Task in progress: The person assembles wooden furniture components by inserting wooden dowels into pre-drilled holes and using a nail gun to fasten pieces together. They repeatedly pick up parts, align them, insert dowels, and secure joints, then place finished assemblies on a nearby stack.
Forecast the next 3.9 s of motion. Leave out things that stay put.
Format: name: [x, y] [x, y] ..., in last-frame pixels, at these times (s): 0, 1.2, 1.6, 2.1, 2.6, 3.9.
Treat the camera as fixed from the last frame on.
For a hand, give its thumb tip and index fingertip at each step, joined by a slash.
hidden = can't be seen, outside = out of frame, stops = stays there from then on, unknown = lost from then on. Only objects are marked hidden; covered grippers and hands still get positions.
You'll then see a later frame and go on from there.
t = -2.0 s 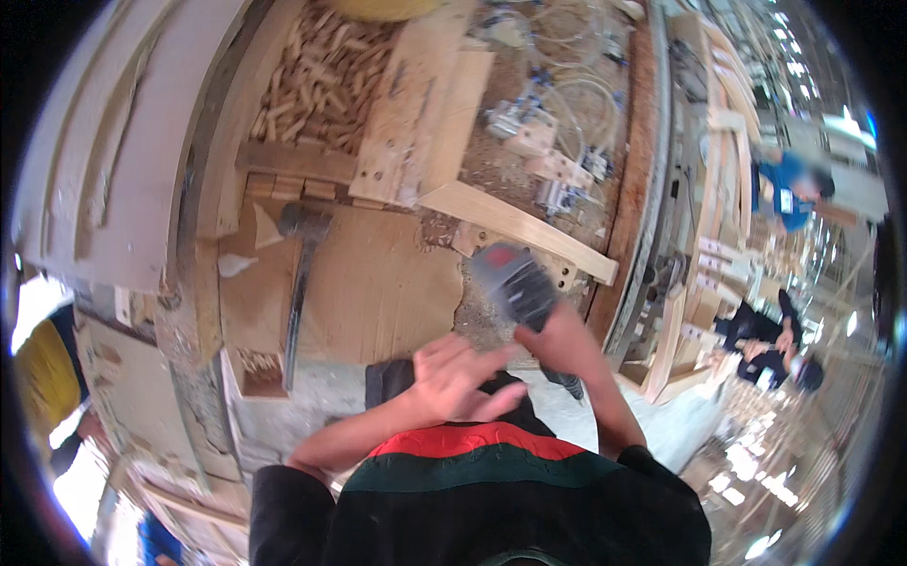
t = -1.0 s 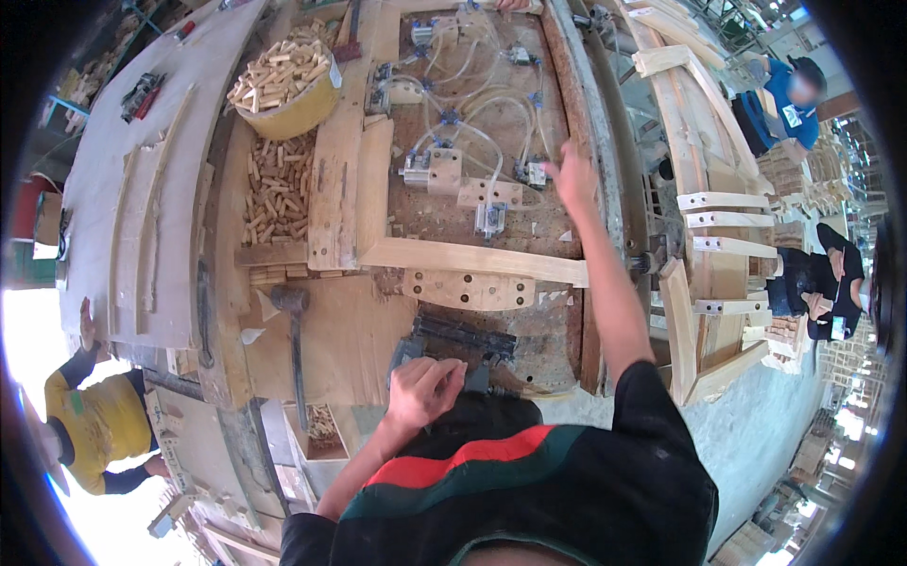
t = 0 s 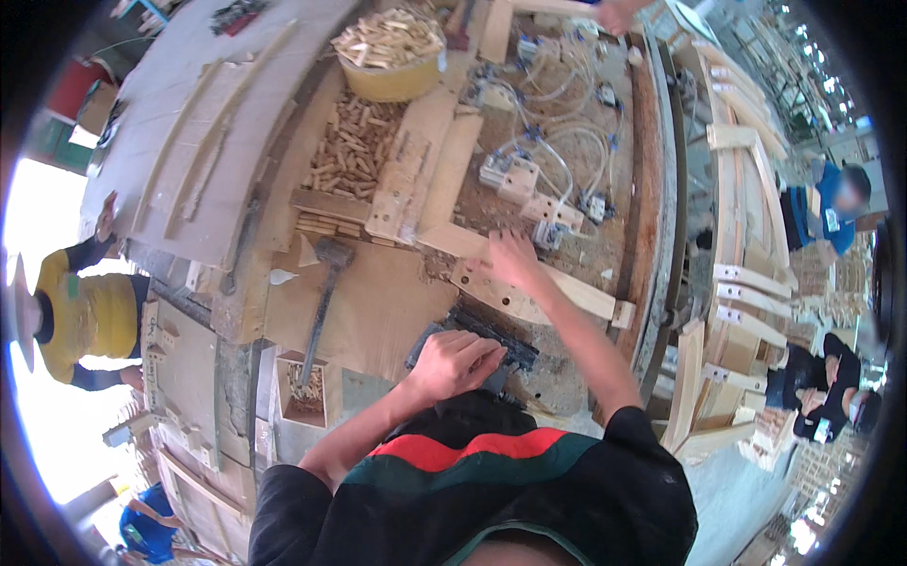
L-shaped wooden assembly: [482, 250] [187, 171] [209, 138] [236, 76] stops
L-shaped wooden assembly: [692, 432] [692, 432] [692, 432] [692, 432] [702, 445] [480, 240]
left hand: [495, 352]/[494, 349] [162, 191]/[175, 182] [175, 157]/[185, 155] [223, 168]/[236, 148] [549, 340]/[558, 334] [375, 270]/[375, 261]
right hand: [470, 260]/[497, 237] [338, 280]/[310, 201] [560, 345]/[575, 320] [663, 425]/[674, 412] [679, 445]/[691, 425] [474, 274]/[487, 242]

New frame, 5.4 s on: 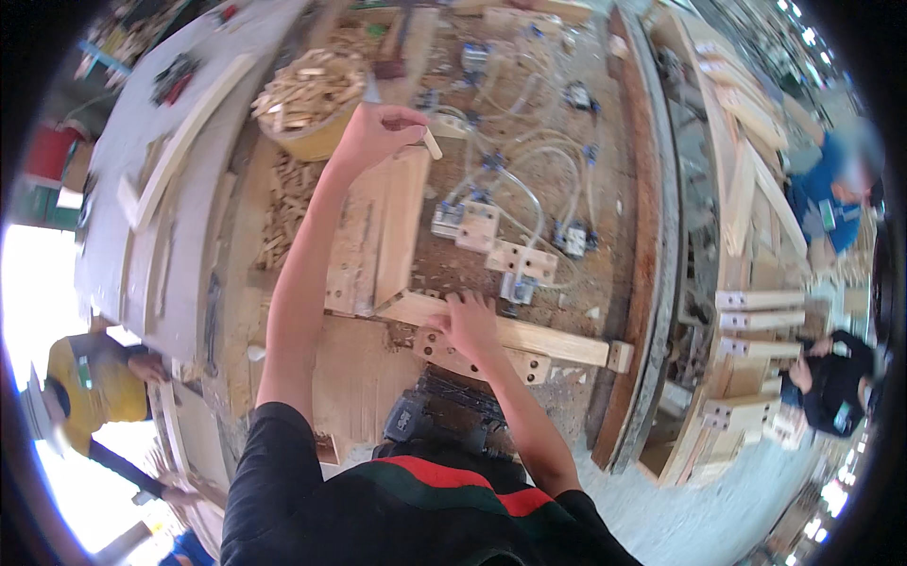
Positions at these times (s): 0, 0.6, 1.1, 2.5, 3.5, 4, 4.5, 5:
L-shaped wooden assembly: [446, 314] [463, 306] [467, 313] [462, 317] [455, 320] [449, 316] [472, 308] [470, 307]
small wooden dowel: [431, 143] [226, 246] hidden hidden hidden hidden hidden hidden
left hand: [420, 135]/[421, 128] [261, 264]/[257, 257] [448, 319]/[444, 302] [429, 220]/[420, 220] [476, 317]/[476, 312] [476, 315]/[474, 313] [471, 305]/[470, 296] [458, 337]/[457, 309]
right hand: [435, 320]/[453, 301] [450, 313]/[468, 293] [454, 317]/[469, 293] [454, 317]/[462, 316] [604, 207]/[587, 210] [608, 289]/[593, 281] [515, 429]/[516, 424] [511, 419]/[513, 416]

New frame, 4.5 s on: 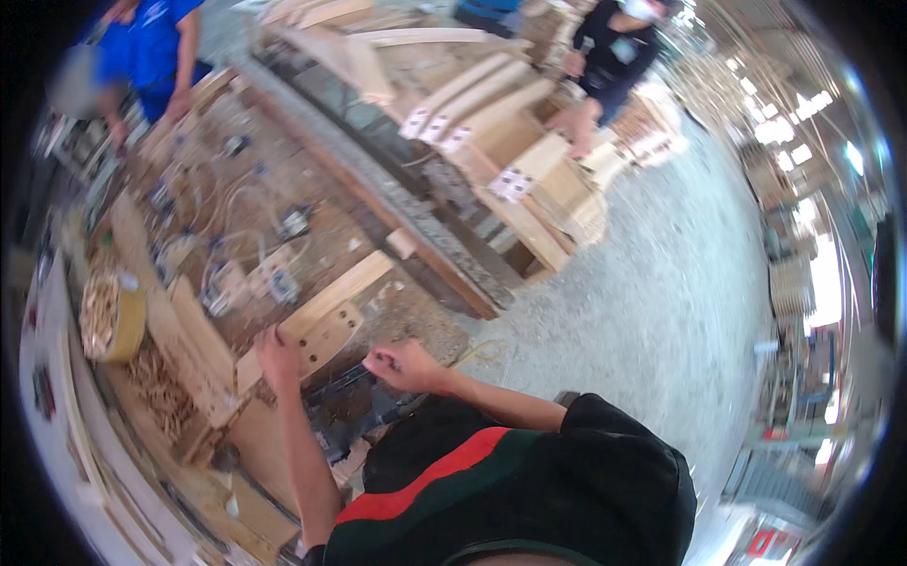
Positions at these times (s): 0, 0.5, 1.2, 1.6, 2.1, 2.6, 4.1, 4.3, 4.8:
left hand: [281, 330]/[278, 327] [299, 358]/[280, 343] [335, 397]/[312, 384] [336, 397]/[314, 384] [337, 398]/[315, 383] stops

